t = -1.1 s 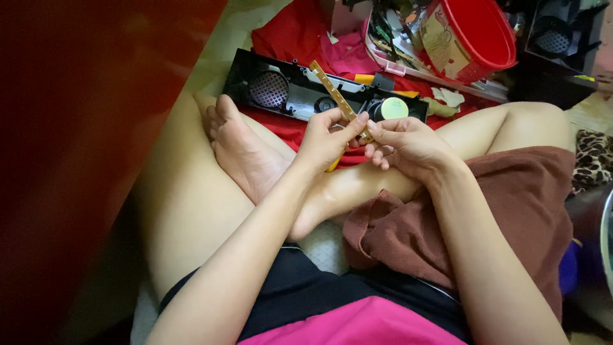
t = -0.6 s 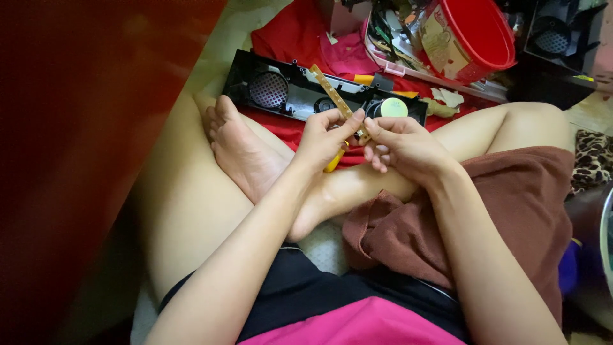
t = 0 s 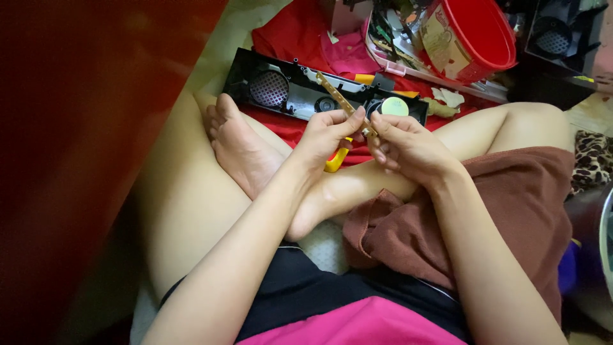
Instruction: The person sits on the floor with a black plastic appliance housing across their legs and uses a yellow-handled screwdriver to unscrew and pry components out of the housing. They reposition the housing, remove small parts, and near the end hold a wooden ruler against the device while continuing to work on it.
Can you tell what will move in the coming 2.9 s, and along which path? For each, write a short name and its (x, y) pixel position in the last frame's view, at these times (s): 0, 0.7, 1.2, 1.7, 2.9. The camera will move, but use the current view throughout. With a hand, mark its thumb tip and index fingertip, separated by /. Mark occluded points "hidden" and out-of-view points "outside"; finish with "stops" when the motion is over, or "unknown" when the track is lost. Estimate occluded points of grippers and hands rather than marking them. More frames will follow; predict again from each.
narrow tan circuit board strip: (346, 104) (331, 99) (331, 99) (330, 99) (317, 98)
left hand: (363, 110)/(365, 124) (345, 100)/(350, 111) (343, 101)/(349, 111) (342, 100)/(348, 110) (332, 100)/(341, 107)
right hand: (376, 112)/(371, 136) (378, 115)/(376, 116) (374, 121)/(373, 116) (383, 129)/(375, 114) (377, 114)/(374, 115)

